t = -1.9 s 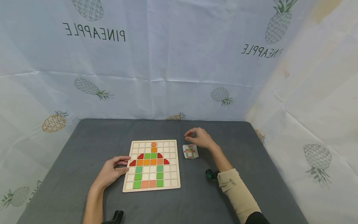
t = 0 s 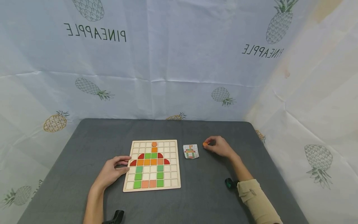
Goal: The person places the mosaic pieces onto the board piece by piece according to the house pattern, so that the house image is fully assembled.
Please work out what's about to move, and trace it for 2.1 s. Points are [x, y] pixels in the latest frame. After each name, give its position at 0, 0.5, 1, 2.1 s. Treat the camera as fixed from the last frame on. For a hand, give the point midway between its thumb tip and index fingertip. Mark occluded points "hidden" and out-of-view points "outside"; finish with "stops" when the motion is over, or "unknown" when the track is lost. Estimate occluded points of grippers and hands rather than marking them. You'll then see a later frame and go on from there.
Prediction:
round orange mosaic piece: [205, 144] [193, 141] [176, 138] [161, 143]
right hand: [205, 146] [191, 142] [174, 140] [157, 142]

